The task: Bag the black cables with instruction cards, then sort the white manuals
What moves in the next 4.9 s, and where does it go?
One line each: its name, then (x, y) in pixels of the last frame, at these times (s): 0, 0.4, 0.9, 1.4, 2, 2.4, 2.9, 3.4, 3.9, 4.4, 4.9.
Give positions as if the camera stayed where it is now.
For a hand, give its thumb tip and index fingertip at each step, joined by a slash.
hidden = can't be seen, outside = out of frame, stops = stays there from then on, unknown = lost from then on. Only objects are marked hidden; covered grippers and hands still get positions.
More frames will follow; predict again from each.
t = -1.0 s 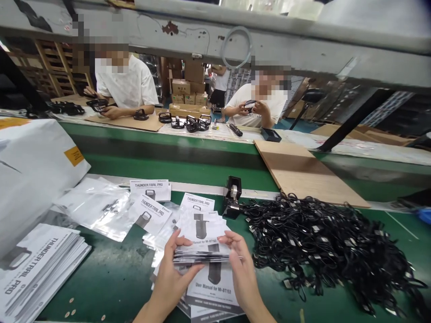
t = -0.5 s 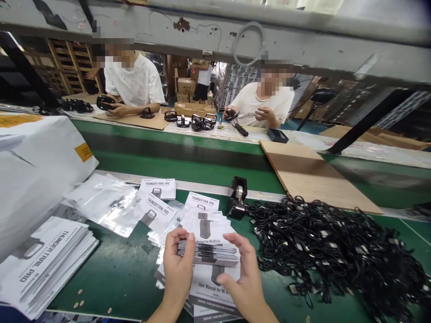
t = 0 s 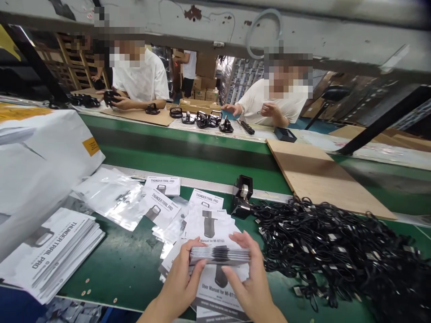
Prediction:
stack of folded white instruction cards: (218, 245) (210, 249) (145, 244) (128, 252) (132, 270) (126, 313) (129, 252) (131, 217) (152, 190) (161, 187) (161, 187)
single folded Thunder Tank Pro card: (158, 208) (158, 208) (158, 208) (150, 216) (145, 212) (161, 267) hidden hidden hidden hidden hidden
white user manual sheet: (220, 284) (220, 284) (220, 284) (220, 284) (220, 284) (220, 284) (220, 284) (220, 284) (220, 284) (225, 276) (237, 271)
left hand: (199, 257)/(200, 244) (196, 265)/(205, 256) (124, 248)/(127, 233) (106, 257)/(109, 246) (108, 274)/(119, 273) (112, 302)/(113, 309) (116, 263)/(108, 259) (119, 221)/(125, 219) (143, 201)/(145, 192) (199, 280)/(201, 264) (209, 302)/(206, 265)
right hand: (228, 262)/(237, 236) (226, 259)/(220, 245) (172, 207)/(177, 205) (162, 215)/(165, 214) (148, 216)/(153, 222) (158, 253)/(165, 247) (144, 251)/(134, 246) (144, 212)/(140, 211) (158, 198)/(154, 191) (232, 286)/(230, 267) (250, 272)/(253, 271)

